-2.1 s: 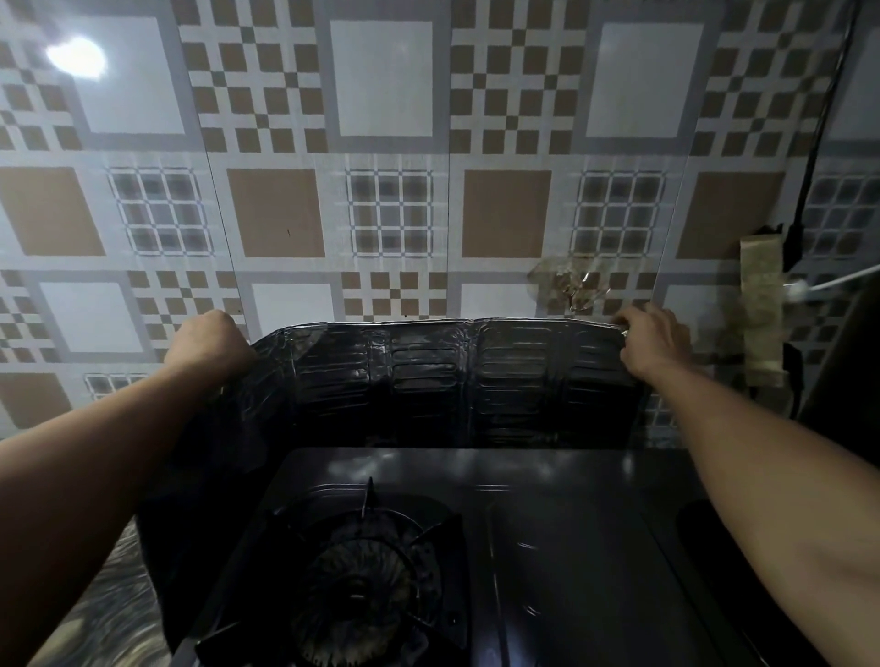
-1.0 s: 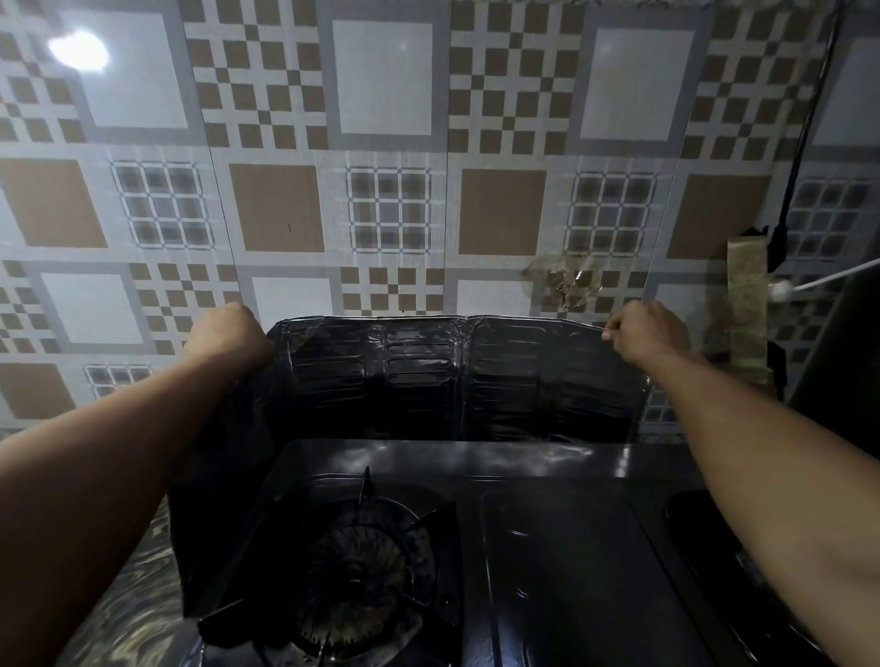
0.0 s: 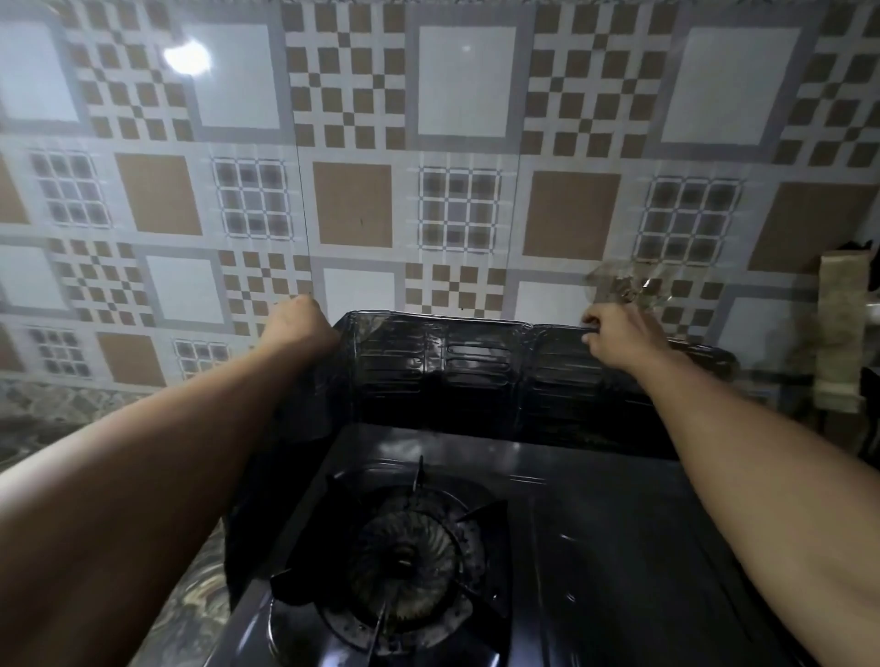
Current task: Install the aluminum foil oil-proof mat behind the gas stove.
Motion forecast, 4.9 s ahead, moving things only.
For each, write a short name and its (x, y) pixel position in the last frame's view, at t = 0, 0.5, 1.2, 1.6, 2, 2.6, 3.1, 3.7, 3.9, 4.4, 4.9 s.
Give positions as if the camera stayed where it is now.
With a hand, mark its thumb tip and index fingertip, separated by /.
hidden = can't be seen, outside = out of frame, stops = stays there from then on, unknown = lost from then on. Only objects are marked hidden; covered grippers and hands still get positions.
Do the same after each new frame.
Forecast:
folding aluminum foil splash guard: (440, 374) (426, 372) (411, 372) (400, 370) (397, 372) (399, 376) (400, 378) (386, 387) (326, 411) stops
left hand: (331, 330)/(313, 339) (295, 362)/(286, 360) (313, 368)/(314, 377) (294, 379)/(301, 397) (306, 380)/(314, 410) (320, 338)/(324, 382) (304, 336)/(269, 343) (261, 340)/(215, 343) (192, 367)/(162, 380) outside outside
right hand: (582, 336)/(584, 318) (571, 320)/(553, 320) (532, 331)/(522, 335) (511, 327)/(502, 320) (512, 329)/(504, 316) (517, 334)/(506, 313) (519, 335)/(515, 309) (468, 359)/(468, 330) (397, 408)/(399, 381) outside outside

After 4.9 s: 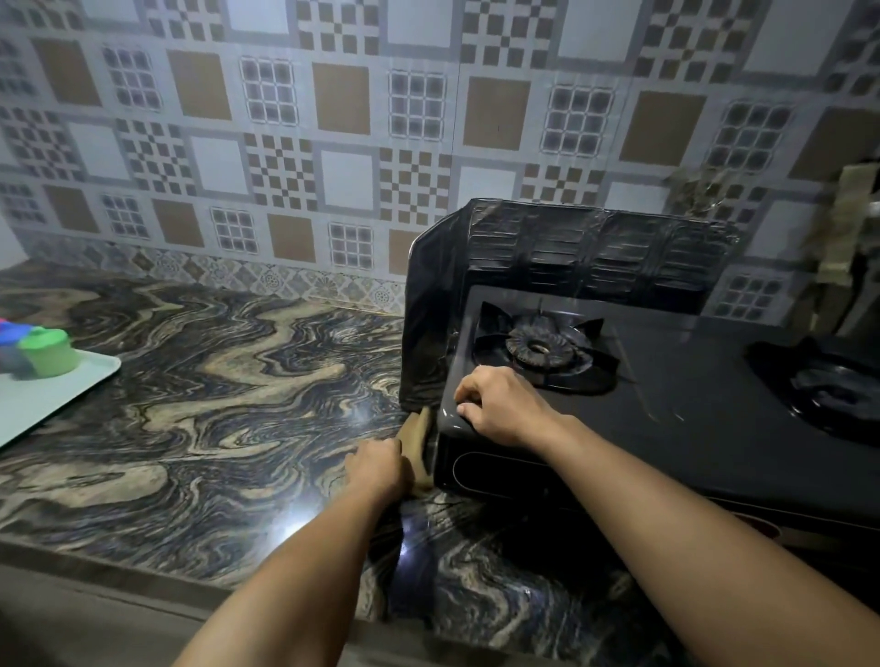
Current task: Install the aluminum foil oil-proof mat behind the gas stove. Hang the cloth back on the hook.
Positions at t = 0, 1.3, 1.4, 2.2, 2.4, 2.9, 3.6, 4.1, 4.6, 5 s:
tan cloth: (414, 451) (398, 355) (383, 352) (439, 323) (458, 309) (472, 329) (494, 333) (525, 343) (557, 332) (638, 267)
left hand: (406, 474)/(395, 463) (342, 325)/(343, 337) (336, 312)/(337, 330) (387, 288)/(385, 289) (406, 278)/(398, 288) (424, 277)/(414, 292) (440, 282)/(426, 276) (533, 300)/(528, 300) (591, 258)/(586, 259) (622, 192)/(633, 195)
right hand: (457, 405)/(457, 402) (437, 283)/(429, 289) (441, 274)/(434, 284) (500, 244)/(490, 254) (523, 234)/(512, 243) (491, 269)/(499, 289) (540, 288)/(529, 277) (555, 273)/(559, 270) (609, 234)/(615, 230) (725, 193)/(725, 197)

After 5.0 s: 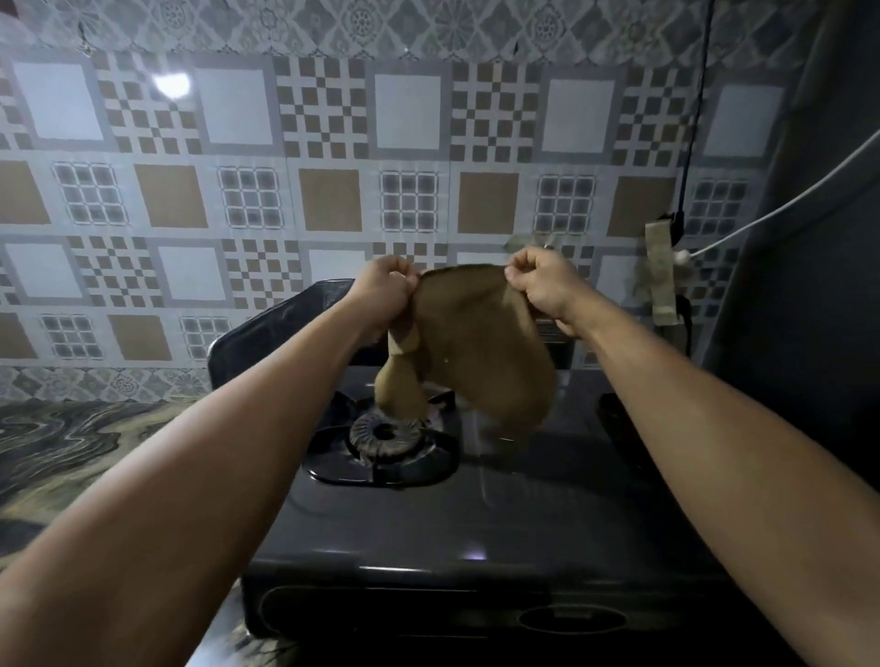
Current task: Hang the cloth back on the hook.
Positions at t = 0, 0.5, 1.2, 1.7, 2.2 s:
tan cloth: (470, 341) (553, 340) (532, 308) (531, 292) (534, 320)
left hand: (410, 280)/(417, 282) (496, 291)/(496, 275) (511, 266)/(516, 259) (505, 263)/(513, 257) (502, 296)/(512, 291)
right hand: (507, 272)/(503, 277) (570, 290)/(577, 277) (569, 262)/(543, 255) (566, 260)/(542, 245) (564, 285)/(543, 266)

